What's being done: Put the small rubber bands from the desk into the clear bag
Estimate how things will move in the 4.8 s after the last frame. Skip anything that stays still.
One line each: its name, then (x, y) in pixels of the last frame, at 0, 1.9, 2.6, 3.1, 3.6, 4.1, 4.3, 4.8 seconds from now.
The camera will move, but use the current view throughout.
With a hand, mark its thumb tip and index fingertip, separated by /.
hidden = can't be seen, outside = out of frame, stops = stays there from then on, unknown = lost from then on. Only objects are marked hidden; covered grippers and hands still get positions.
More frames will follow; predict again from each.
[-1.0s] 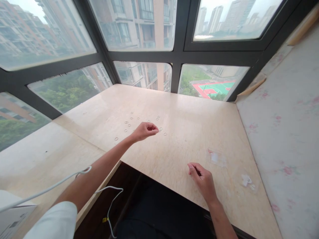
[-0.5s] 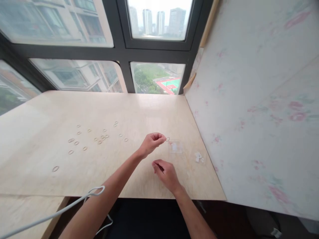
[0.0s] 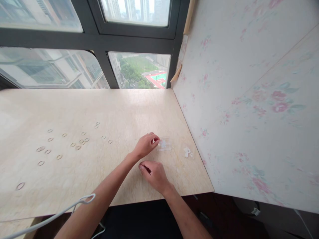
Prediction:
small rubber band: (48, 151) (50, 154) (84, 139) (156, 133) (160, 140) hidden hidden hidden
right hand: (141, 166)/(139, 170) (48, 157)/(51, 157) (77, 141)/(85, 139) (154, 136)/(158, 136) (161, 142)/(162, 143) (164, 160)/(164, 166) (164, 160)/(164, 164) (158, 167)/(160, 166)

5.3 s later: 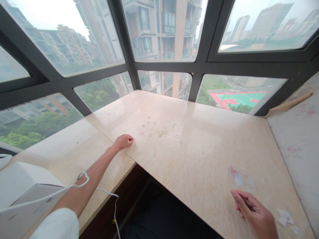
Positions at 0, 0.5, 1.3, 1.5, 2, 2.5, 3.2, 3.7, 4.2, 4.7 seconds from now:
small reddish rubber band: (133, 140) (144, 141) (214, 158) (232, 163) hidden hidden hidden hidden hidden hidden
left hand: (133, 142)/(133, 143) (143, 142)/(142, 143) (215, 159)/(211, 157) (231, 163)/(230, 163) (217, 162)/(220, 162) (191, 155)/(196, 156) (189, 154)/(193, 154) (191, 157)/(191, 159) (188, 161)/(189, 161) (189, 158)/(194, 160)
right hand: (233, 195)/(233, 196) (232, 193)/(232, 194) (236, 190)/(232, 192) (236, 190)/(233, 192) (236, 190)/(232, 193) (234, 190)/(230, 192) (208, 176)/(206, 181) (187, 152)/(185, 156) (185, 141)/(184, 145) (183, 142)/(182, 138)

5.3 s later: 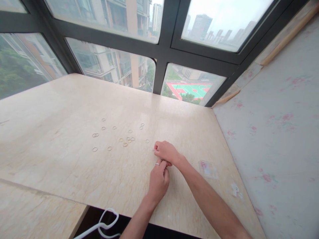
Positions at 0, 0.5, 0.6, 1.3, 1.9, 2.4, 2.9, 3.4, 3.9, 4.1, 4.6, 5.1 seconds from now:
small rubber band: (155, 151) (175, 154) (186, 156) (217, 166) hidden hidden hidden hidden hidden hidden hidden hidden
small rubber band: hidden hidden hidden hidden hidden hidden hidden (125, 146) (142, 147) (172, 153) (219, 169) hidden
left hand: (164, 169)/(171, 167) (164, 169)/(170, 170) (163, 169)/(169, 172) (165, 170)/(168, 177) (166, 172)/(169, 178) (151, 163)/(155, 169) (124, 149)/(126, 148) (123, 148)/(123, 151) (141, 149)/(139, 150) (170, 154)/(167, 156) (215, 168)/(216, 169) (202, 161)/(203, 161)
right hand: (157, 150)/(156, 151) (179, 155)/(178, 155) (190, 158)/(190, 158) (220, 167)/(218, 167) (217, 191)/(212, 190) (215, 192)/(211, 189) (215, 195)/(211, 192) (215, 195)/(211, 191) (215, 194)/(211, 191) (217, 193)/(211, 191) (218, 192)/(212, 190) (219, 193)/(213, 191)

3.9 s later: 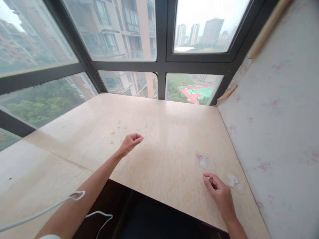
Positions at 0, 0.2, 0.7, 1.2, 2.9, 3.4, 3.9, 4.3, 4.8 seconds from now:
small rubber band: (144, 138) (164, 140) (212, 158) hidden hidden hidden hidden hidden hidden
small rubber band: (113, 133) (113, 133) (113, 133) (113, 133) (114, 134) (117, 135) (129, 133) (161, 142) (218, 156)
left hand: (143, 139)/(142, 140) (163, 141)/(161, 143) (207, 157)/(208, 158) (195, 151)/(198, 152) unknown
right hand: (206, 180)/(206, 180) (207, 179)/(205, 179) (209, 179)/(206, 178) (210, 179)/(206, 178) (115, 134)/(116, 135) (119, 136)/(119, 137) (129, 135)/(132, 134) (163, 141)/(166, 141) (218, 156)/(221, 157)

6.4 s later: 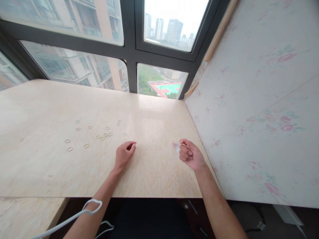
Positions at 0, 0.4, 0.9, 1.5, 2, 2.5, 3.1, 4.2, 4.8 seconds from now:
left hand: (134, 145)/(136, 145) (139, 152)/(142, 149) (143, 155)/(147, 152) (143, 154)/(145, 155) (141, 153)/(143, 156) (143, 156)/(145, 154) (143, 156)/(145, 156) (129, 147)/(130, 148) (58, 152)/(62, 148)
right hand: (185, 140)/(183, 144) (150, 145)/(149, 146) (145, 146)/(144, 145) (144, 146)/(144, 146) (144, 146)/(144, 146) (145, 148)/(144, 147) (144, 148)/(143, 148) (142, 152)/(142, 148) (142, 160)/(140, 152)

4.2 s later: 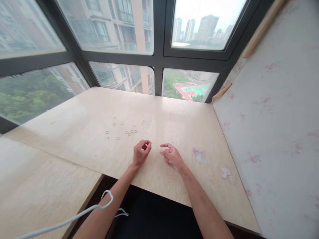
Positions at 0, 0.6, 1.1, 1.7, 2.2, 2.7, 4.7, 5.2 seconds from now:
left hand: (150, 144)/(150, 145) (101, 138)/(103, 136) (106, 141)/(108, 138) (108, 140)/(110, 138) (107, 141)/(110, 139) (108, 139)/(110, 137) (190, 146)/(197, 146) (144, 149)/(151, 148)
right hand: (161, 151)/(161, 147) (159, 158)/(159, 150) stops

